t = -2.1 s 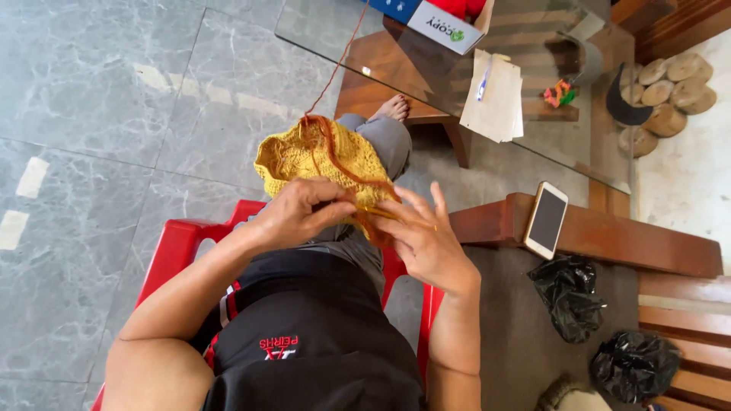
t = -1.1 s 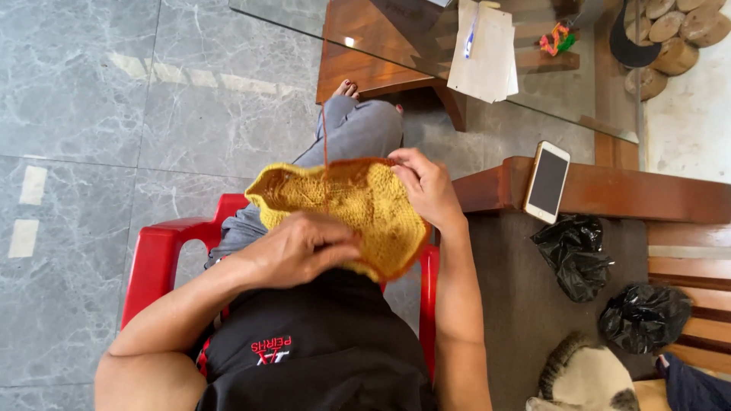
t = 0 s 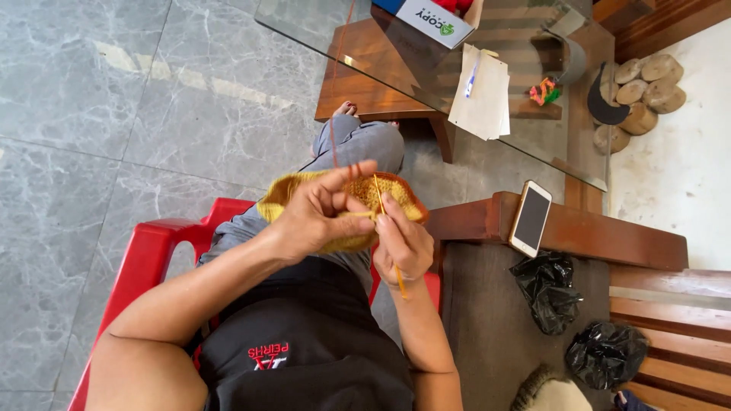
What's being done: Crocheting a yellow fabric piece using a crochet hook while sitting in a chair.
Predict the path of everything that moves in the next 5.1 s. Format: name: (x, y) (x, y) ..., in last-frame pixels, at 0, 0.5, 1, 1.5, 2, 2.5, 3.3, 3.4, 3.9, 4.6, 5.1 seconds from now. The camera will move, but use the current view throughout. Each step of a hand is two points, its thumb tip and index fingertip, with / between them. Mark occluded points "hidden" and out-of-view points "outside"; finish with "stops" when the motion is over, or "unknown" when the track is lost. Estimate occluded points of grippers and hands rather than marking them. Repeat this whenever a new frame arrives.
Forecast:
yellow crocheted piece with orange trim: (343, 205) (340, 237) (336, 233) (335, 244) (343, 248) (346, 255) (338, 257) (337, 257) (338, 253) (326, 262) (335, 252)
golden crochet hook: (389, 234) (428, 217) (392, 269) (424, 257) (411, 228) (422, 224) (432, 257) (434, 253) (388, 257) (431, 264) (405, 256)
orange yarn strand: (333, 143) (315, 155) (314, 157) (318, 153) (322, 160) (320, 172) (321, 157) (319, 157) (328, 159) (321, 161) (327, 164)
left hand: (374, 226)/(375, 164) (355, 225)/(369, 179) (355, 215)/(361, 168) (356, 226)/(366, 195) (368, 240)/(377, 204) (340, 234)/(364, 190) (358, 241)/(370, 175) (359, 239)/(371, 181) (379, 248)/(376, 182) (346, 248)/(367, 205) (382, 254)/(377, 189)
right hand: (379, 225)/(374, 216) (425, 216)/(415, 217) (369, 239)/(364, 238) (408, 244)/(405, 247) (398, 228)/(397, 225) (410, 226)/(410, 224) (418, 248)/(418, 249) (427, 251)/(425, 250) (376, 242)/(381, 246) (427, 265)/(422, 260) (391, 244)/(392, 240)

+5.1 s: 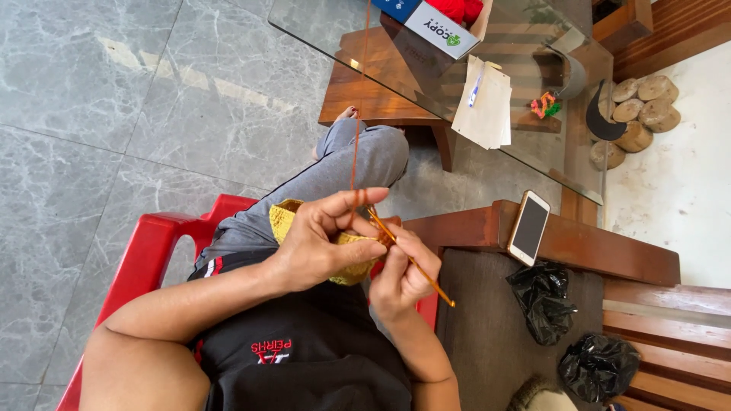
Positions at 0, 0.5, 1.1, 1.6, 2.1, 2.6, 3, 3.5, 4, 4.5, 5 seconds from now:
yellow crocheted piece with orange trim: (343, 251) (355, 256) (352, 264) (367, 269) (356, 268) (350, 266) (344, 265) (351, 271) (348, 266) (344, 267) (350, 272)
golden crochet hook: (411, 258) (432, 258) (434, 247) (438, 244) (444, 239) (401, 294) (420, 290) (440, 270) (386, 250) (395, 261) (440, 275)
orange yarn strand: (355, 162) (359, 166) (348, 167) (365, 162) (342, 152) (341, 149) (344, 148) (342, 152) (350, 144) (345, 148) (344, 150)
left hand: (389, 255)/(388, 191) (372, 219)/(373, 228) (364, 223)/(349, 234) (357, 283)/(385, 162) (368, 248)/(375, 156) (369, 242)/(367, 156) (366, 250)/(378, 167) (375, 258)/(383, 163) (378, 256)/(359, 154) (376, 263)/(375, 164) (373, 251)/(380, 175)
right hand: (398, 246)/(399, 242) (427, 252)/(425, 249) (436, 248)/(432, 244) (435, 244)/(434, 243) (445, 240)/(439, 238) (389, 267)/(384, 271) (401, 282)/(405, 280) (429, 267)/(426, 266) (376, 252)/(378, 253) (384, 256)/(383, 254) (428, 265)/(429, 267)

